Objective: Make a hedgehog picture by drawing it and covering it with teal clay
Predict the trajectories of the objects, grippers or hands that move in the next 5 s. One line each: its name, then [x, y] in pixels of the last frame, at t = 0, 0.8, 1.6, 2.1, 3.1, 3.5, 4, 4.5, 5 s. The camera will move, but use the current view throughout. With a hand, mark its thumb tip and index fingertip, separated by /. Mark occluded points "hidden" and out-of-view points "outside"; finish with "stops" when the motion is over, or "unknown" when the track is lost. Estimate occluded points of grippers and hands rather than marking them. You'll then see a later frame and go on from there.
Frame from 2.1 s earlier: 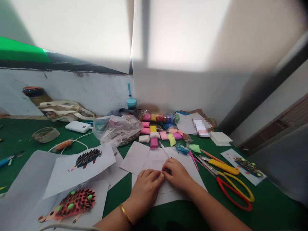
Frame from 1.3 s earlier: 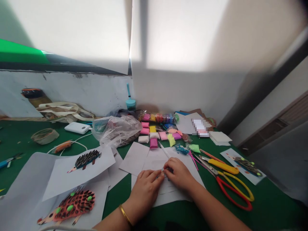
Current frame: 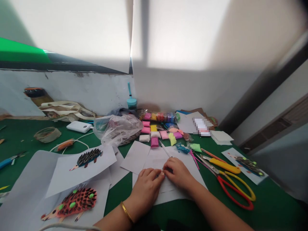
right hand: [166, 171]/[164, 171] [166, 169]/[165, 170] [166, 171]/[164, 171] [172, 172]/[166, 170] [172, 177]/[163, 173] stops

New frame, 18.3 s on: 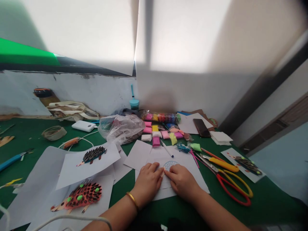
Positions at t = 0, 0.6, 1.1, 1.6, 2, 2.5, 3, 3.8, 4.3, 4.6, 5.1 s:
left hand: [161, 177]/[165, 170] [160, 177]/[165, 171] [159, 179]/[160, 172] [159, 179]/[159, 175] [161, 178]/[159, 174] [163, 172]/[162, 172] [161, 174]/[162, 174] [162, 174]/[164, 172] [162, 175]/[164, 170] [162, 175]/[164, 171] [161, 174]/[162, 172]

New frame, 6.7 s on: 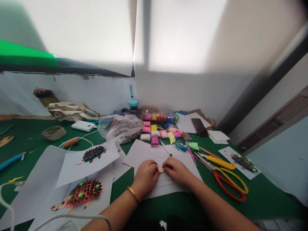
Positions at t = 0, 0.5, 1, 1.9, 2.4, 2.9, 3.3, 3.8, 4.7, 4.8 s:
right hand: [165, 168]/[163, 169] [163, 169]/[164, 167] [161, 170]/[163, 170] [162, 169]/[163, 169] [163, 175]/[158, 173] [163, 176]/[158, 174] [166, 172]/[160, 170] [166, 173]/[160, 171] [166, 174]/[158, 170] [166, 175]/[158, 171]

